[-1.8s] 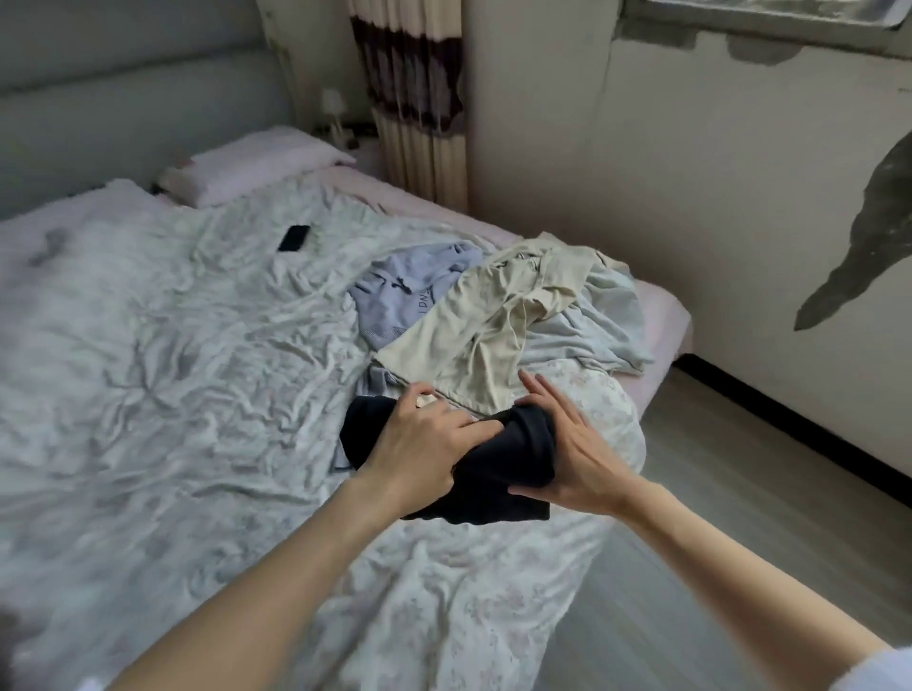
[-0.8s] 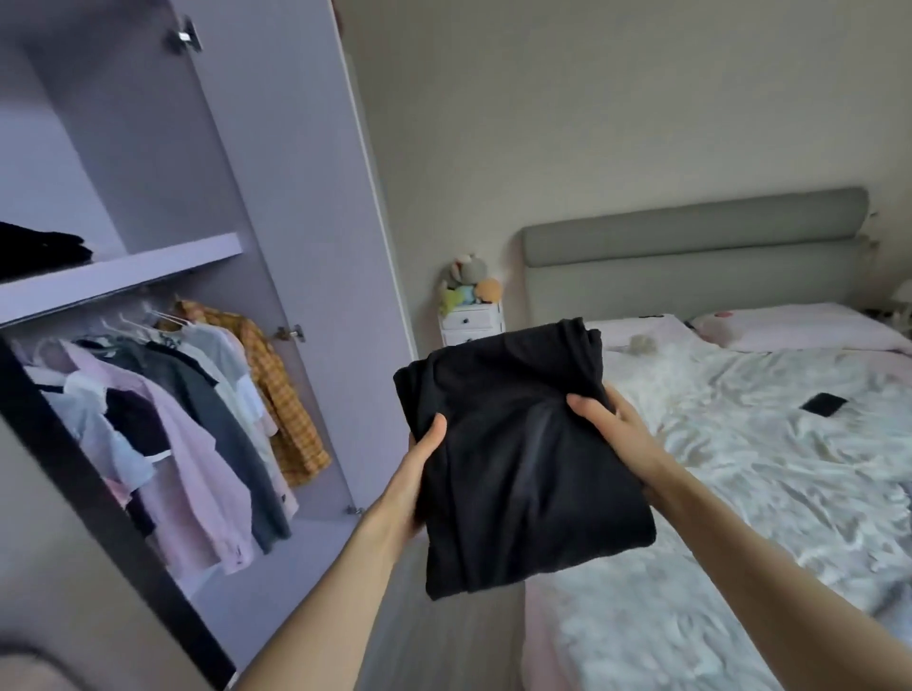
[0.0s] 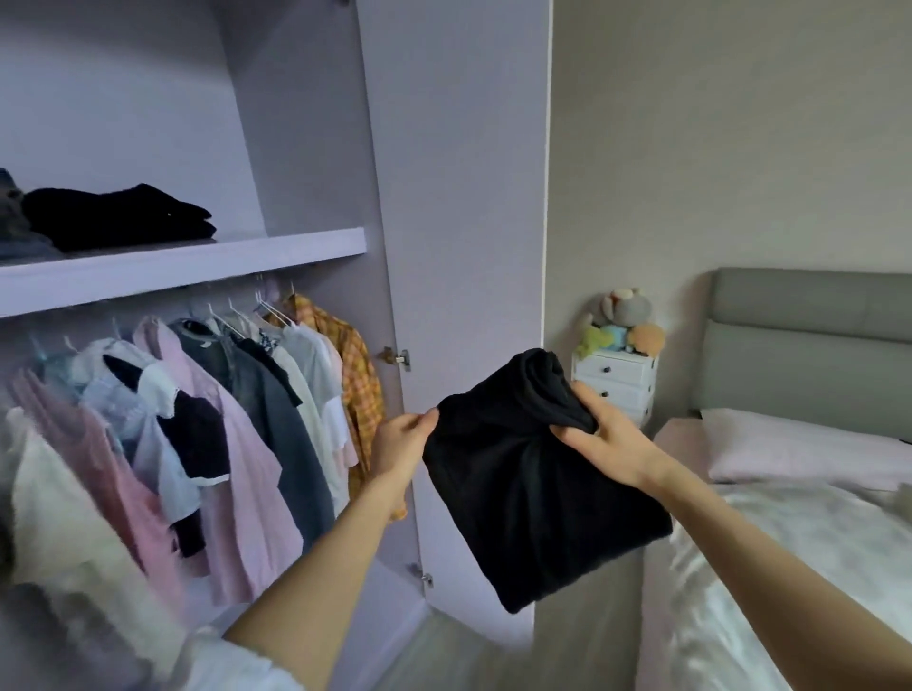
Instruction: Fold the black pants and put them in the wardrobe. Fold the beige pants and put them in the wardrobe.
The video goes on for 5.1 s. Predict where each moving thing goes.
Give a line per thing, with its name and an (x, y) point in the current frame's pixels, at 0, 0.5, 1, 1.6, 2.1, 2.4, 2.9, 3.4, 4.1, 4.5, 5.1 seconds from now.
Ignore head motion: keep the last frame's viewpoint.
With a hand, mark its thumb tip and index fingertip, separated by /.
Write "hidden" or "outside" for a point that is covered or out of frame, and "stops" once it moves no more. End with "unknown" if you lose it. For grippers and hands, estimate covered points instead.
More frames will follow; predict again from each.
black pants: (539, 482) (443, 378) (326, 268) (212, 167) (137, 150) (118, 186) (124, 183) (171, 177) hidden hidden hidden
left hand: (435, 410)/(439, 432) (353, 340)/(360, 351) (226, 247)/(230, 250) (138, 101)/(94, 86) (95, 119)/(88, 135) (61, 154)/(22, 130) (93, 198)/(50, 173) (11, 244)/outside outside unknown
right hand: (553, 426)/(550, 412) (452, 330)/(444, 317) (334, 224)/(325, 207) (223, 113)/(221, 106) (156, 114)/(157, 126) (127, 143)/(136, 126) (141, 206)/(121, 180) (85, 196)/(62, 195) outside unknown

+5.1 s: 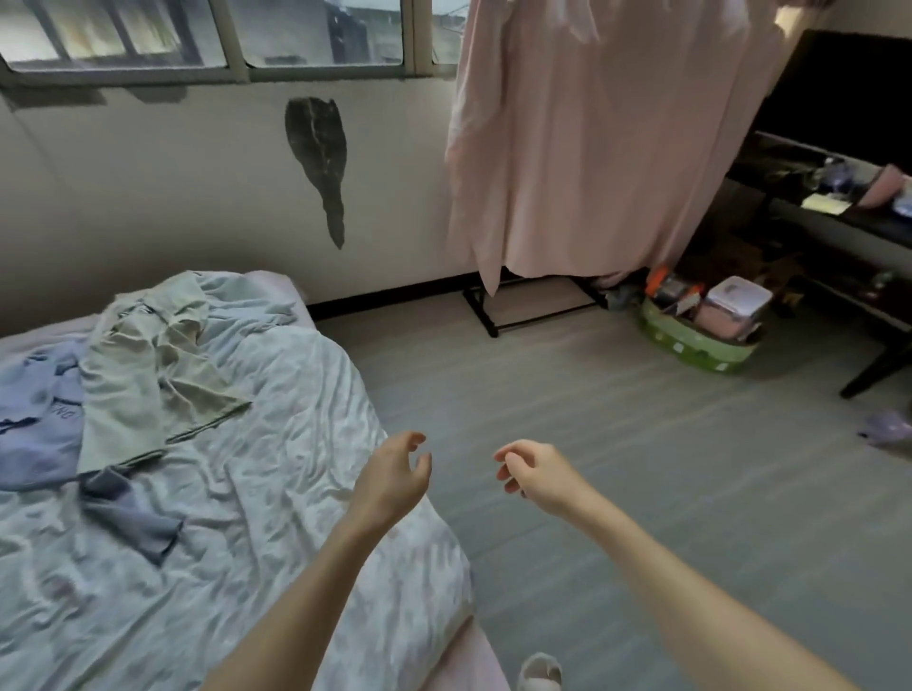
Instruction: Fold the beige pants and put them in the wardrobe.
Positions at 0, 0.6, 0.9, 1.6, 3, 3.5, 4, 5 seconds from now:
beige pants: (150, 373) (150, 373) (150, 373) (150, 373) (241, 238) (344, 146) (424, 140) (429, 126)
left hand: (424, 450)/(421, 434) (382, 259)/(379, 255) (330, 228)/(326, 226) (210, 238)/(205, 241) (242, 189)/(243, 190) (285, 133)/(292, 147) (403, 97)/(397, 87) (410, 106)/(399, 98)
right hand: (513, 458)/(498, 463) (445, 249)/(431, 257) (389, 213)/(376, 221) (275, 207)/(266, 214) (256, 169)/(250, 166) (358, 90)/(345, 79) (460, 116)/(451, 106) (464, 70)/(452, 57)

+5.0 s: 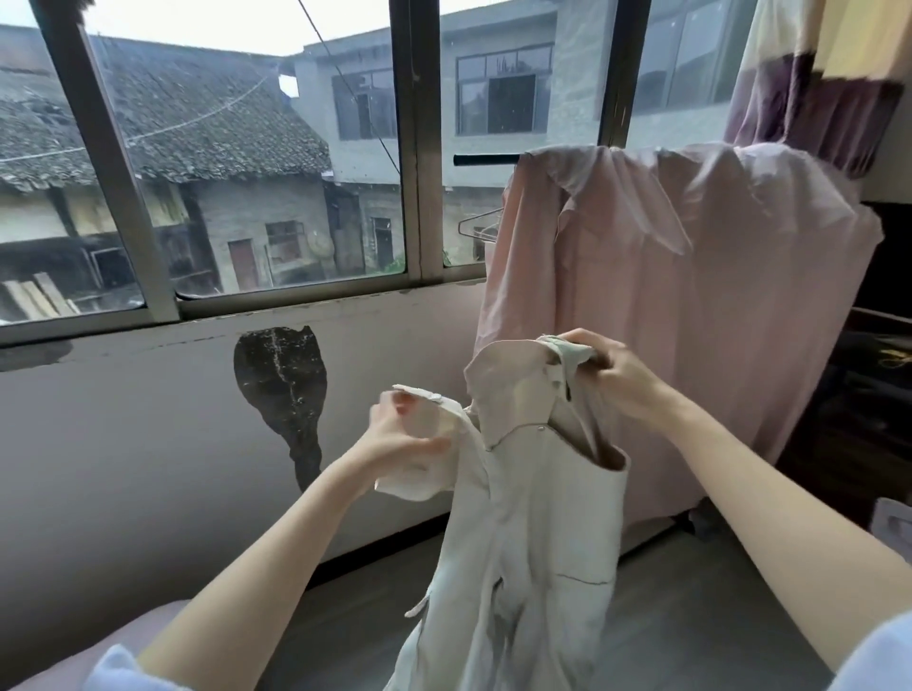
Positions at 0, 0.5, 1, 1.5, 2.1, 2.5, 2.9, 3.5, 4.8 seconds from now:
beige pants: (520, 549) (571, 550) (565, 591) (556, 613) (573, 590) (561, 586) (529, 536) (434, 461) outside
left hand: (451, 440)/(421, 400) (450, 416)/(469, 405) (469, 429)/(470, 437) (469, 482)/(474, 477) (552, 394)/(561, 383) (538, 384)/(538, 380) (512, 376)/(518, 371) (484, 364)/(472, 316) (687, 312)/(662, 315)
right hand: (567, 370)/(543, 351) (689, 409)/(651, 345) (702, 453)/(701, 425) (684, 403)/(673, 409) (623, 368)/(600, 369) (573, 404)/(543, 366) (564, 387)/(540, 386) (492, 332)/(490, 310) (645, 274)/(603, 229)

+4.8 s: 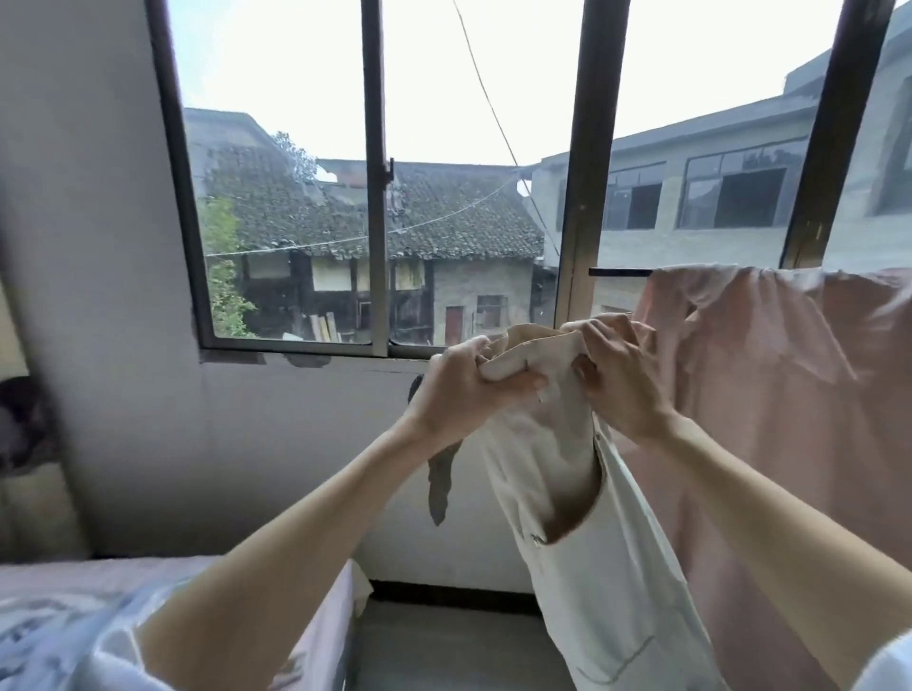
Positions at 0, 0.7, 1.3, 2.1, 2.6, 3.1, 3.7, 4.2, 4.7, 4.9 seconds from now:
beige pants: (598, 549) outside outside outside outside outside outside outside outside outside
left hand: (542, 382)/(512, 377) (212, 601)/(150, 626) outside unknown
right hand: (582, 368)/(567, 339) (305, 527)/(278, 502) outside outside outside outside outside outside outside outside

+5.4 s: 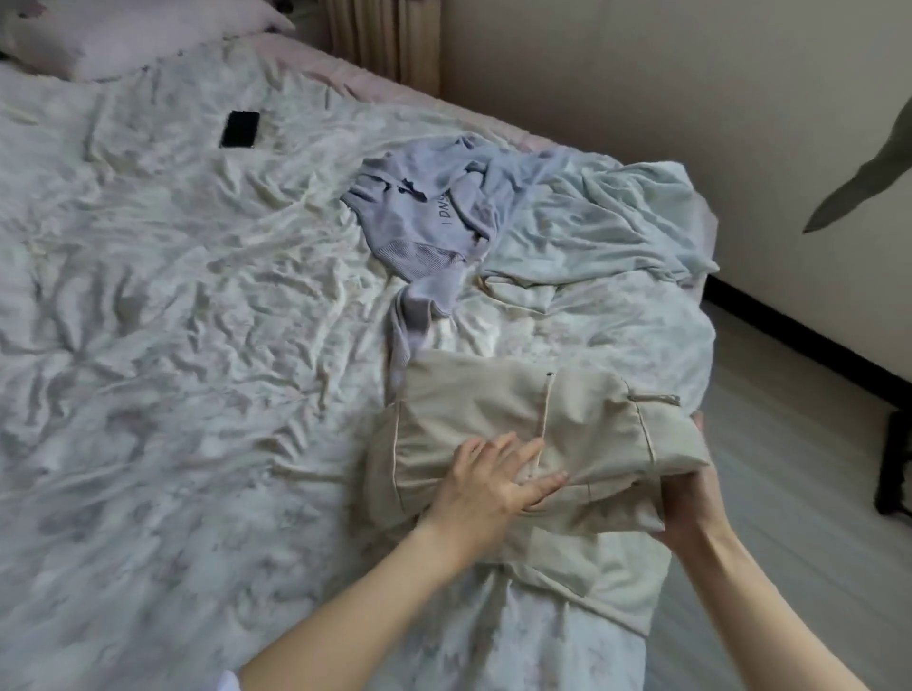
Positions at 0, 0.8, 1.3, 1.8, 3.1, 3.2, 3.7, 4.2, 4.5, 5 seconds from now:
beige pants: (542, 463) (497, 471) (492, 467) (465, 400) (477, 479) (475, 482) (443, 481) (447, 479) (468, 473) (428, 457)
left hand: (503, 505)/(552, 495) (355, 527)/(392, 477) (351, 465)/(326, 452) (322, 344)/(319, 317) (420, 524)/(408, 465) (409, 526)/(409, 479) (321, 461)/(323, 470) (318, 467)/(318, 473) (371, 444)/(350, 442) (328, 408)/(294, 403)
right hand: (693, 402)/(617, 402) (504, 484)/(520, 453) (440, 477)/(456, 442) (430, 342)/(447, 313) (505, 499)/(515, 490) (520, 505)/(530, 486) (413, 360)/(414, 357) (457, 358)/(447, 338) (454, 460)/(455, 418) (408, 420)/(399, 413)

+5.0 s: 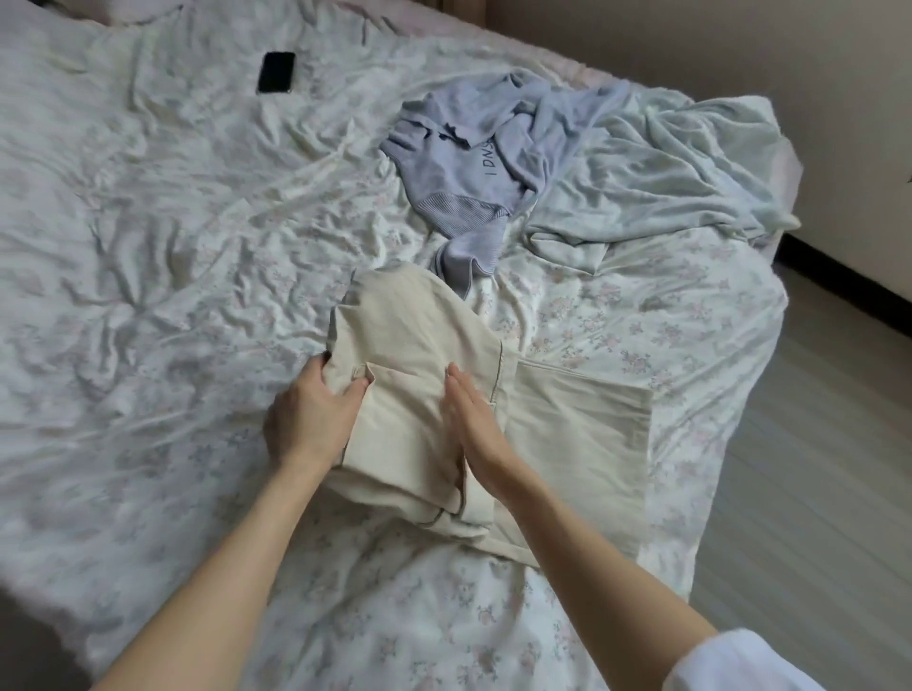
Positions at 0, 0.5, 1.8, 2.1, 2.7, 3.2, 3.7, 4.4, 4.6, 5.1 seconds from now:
beige pants: (463, 420) (589, 440) (616, 466) (552, 452) hidden hidden hidden hidden hidden hidden
left hand: (364, 368)/(331, 362) (655, 513)/(640, 449) (577, 441)/(547, 413) (505, 454)/(528, 428) unknown
right hand: (444, 383)/(435, 374) (702, 407)/(639, 408) (672, 447)/(703, 384) (624, 445)/(584, 329) unknown

